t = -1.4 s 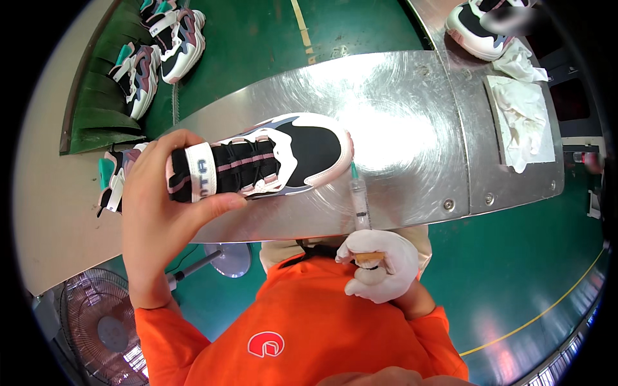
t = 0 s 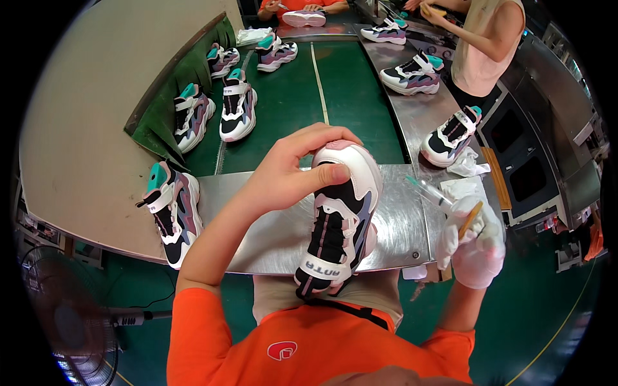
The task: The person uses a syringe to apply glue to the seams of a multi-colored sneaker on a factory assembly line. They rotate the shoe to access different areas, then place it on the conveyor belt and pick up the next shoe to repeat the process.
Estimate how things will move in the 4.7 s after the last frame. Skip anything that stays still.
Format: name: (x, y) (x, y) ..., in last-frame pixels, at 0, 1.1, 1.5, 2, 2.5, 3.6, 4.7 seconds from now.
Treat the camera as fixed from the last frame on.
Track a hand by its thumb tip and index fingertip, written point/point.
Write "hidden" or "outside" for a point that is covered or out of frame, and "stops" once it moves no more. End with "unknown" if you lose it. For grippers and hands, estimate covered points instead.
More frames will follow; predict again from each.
multi-colored sneaker: (340, 217) (320, 199) (307, 204) (308, 211) (305, 215) (303, 219) (280, 213)
glue syringe with green tip: (436, 198) (355, 155) (337, 166) (348, 186) (363, 214) (386, 229) (379, 232)
left hand: (352, 175)/(352, 143) (300, 148)/(308, 130) (273, 148)/(286, 140) (264, 150)/(279, 143) (264, 149)/(279, 143) (252, 147)/(263, 161) (249, 188)/(244, 177)
right hand: (487, 242)/(454, 208) (418, 186)/(377, 174) (385, 190)/(356, 181) (398, 207)/(364, 200) (413, 237)/(383, 227) (435, 256)/(403, 241) (395, 274)/(393, 245)

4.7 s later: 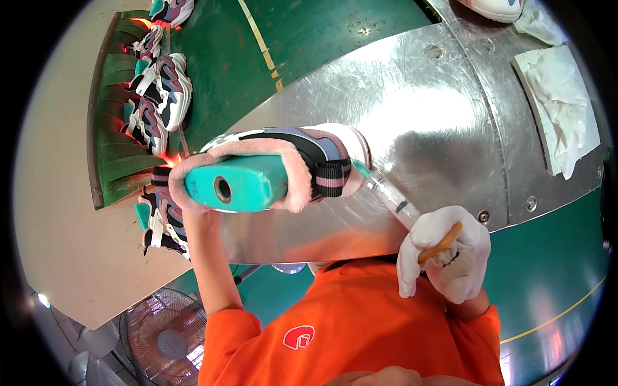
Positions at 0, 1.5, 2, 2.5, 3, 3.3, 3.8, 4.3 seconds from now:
multi-colored sneaker: (270, 169) (309, 202) (327, 194) (314, 218) (255, 141) (223, 46) (227, 23) (220, 20)
glue syringe with green tip: (392, 198) (381, 215) (371, 236) (441, 217) (558, 148) (556, 145) (541, 164) (541, 170)
left hand: (214, 169)/(207, 157) (277, 279)/(301, 262) (285, 273)/(304, 261) (297, 267)/(260, 219) (215, 142)/(216, 121) (196, 37)/(199, 35) (219, 5)/(187, 15) unknown
right hand: (421, 281)/(415, 233) (388, 292)/(388, 236) (372, 303)/(381, 255) (425, 287)/(445, 240) (491, 170)/(527, 151) (493, 163)/(527, 144) (476, 195)/(514, 169) (475, 192)/(507, 171)

